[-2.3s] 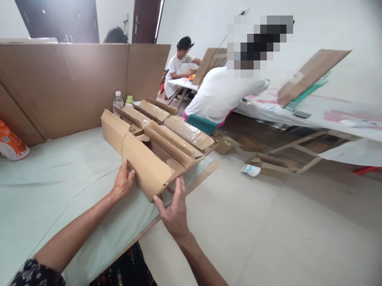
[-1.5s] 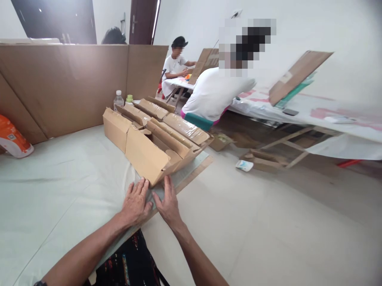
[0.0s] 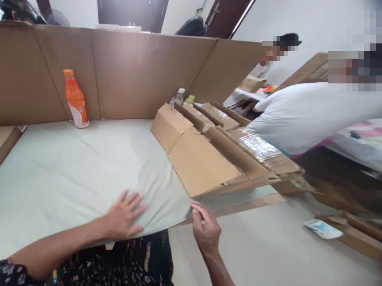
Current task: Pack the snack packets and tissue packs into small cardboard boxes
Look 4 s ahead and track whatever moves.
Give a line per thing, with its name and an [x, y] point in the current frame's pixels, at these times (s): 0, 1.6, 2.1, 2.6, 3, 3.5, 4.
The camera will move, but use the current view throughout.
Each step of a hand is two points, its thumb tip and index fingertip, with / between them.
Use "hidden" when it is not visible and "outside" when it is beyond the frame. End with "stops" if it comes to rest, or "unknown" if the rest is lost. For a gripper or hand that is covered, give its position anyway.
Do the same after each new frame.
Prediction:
small cardboard box: [212, 165] [212, 165] [210, 161] [202, 156] [199, 156] [199, 157] [207, 166]
red snack packets: hidden hidden [220, 147] [213, 146] [202, 145] [217, 137] [237, 125]
right hand: [194, 210]/[188, 206] [171, 187]/[164, 177] [220, 172]/[220, 157] [223, 153]/[213, 150] [207, 156]/[206, 155] unknown

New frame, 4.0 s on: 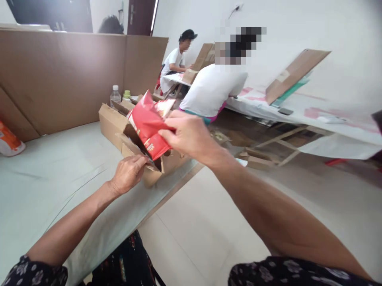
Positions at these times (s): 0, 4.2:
red snack packets: [149, 125] outside
left hand: [143, 165]/[151, 166] [134, 157]/[141, 157]

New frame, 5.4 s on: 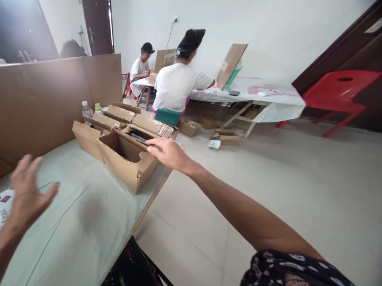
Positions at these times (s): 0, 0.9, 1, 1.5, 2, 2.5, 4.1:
small cardboard box: [142, 141] [138, 146] [138, 146] [142, 151] [144, 156] [146, 153] [146, 153]
red snack packets: [137, 138] [132, 139] [133, 138] [137, 138] [143, 116] [79, 212] hidden
left hand: [71, 176]/[63, 152] [130, 165]/[145, 154] [134, 164]/[145, 156] [135, 153]/[144, 152] [139, 154]/[143, 154] outside [142, 134]/[153, 131]
right hand: [148, 147]/[143, 146] [141, 147]/[140, 144] [141, 146]/[141, 144] [148, 142]/[146, 147] [129, 125]/[134, 129] [58, 203]/[62, 203] [165, 127]/[156, 127]

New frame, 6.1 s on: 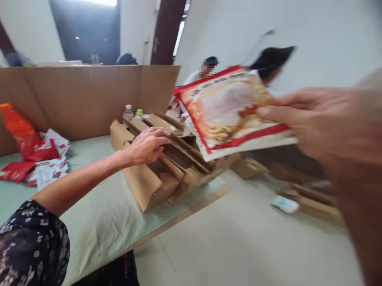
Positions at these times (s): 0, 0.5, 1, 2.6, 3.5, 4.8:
small cardboard box: [121, 135] [121, 135] [121, 135] [115, 138] [120, 142] [116, 129]
red-edged cream and white snack packets: [230, 111] [100, 170] [71, 140] stops
orange and white snack packets: hidden hidden hidden [124, 132] [123, 112] [83, 170]
left hand: [156, 149]/[167, 147] [41, 208]/[49, 203] [42, 214]/[50, 210] [114, 139]/[121, 139] [119, 146]/[120, 138] [87, 146]/[93, 136]
right hand: [237, 103]/[242, 114] [96, 159]/[97, 161] [74, 136]/[71, 139] [123, 132]/[124, 133] [129, 110]/[129, 113] [147, 126]/[144, 130]

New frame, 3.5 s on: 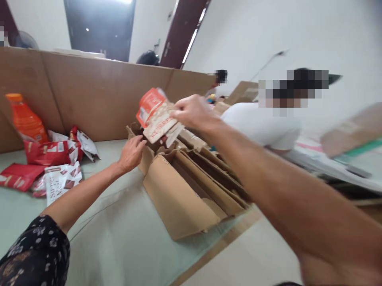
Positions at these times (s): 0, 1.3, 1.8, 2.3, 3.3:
small cardboard box: [142, 149] [157, 137] stops
small cardboard box: hidden [165, 131] [168, 134] [162, 140] [160, 139]
orange and white snack packets: [158, 117] [102, 181] stops
left hand: [144, 155]/[146, 145] [120, 155]/[128, 145] [169, 141]/[170, 136] [166, 143]/[166, 138] [166, 143]/[166, 139]
right hand: [172, 115]/[171, 119] [179, 135]/[174, 138] [183, 140]/[171, 142] [167, 143]/[169, 139] [161, 137]/[164, 133]

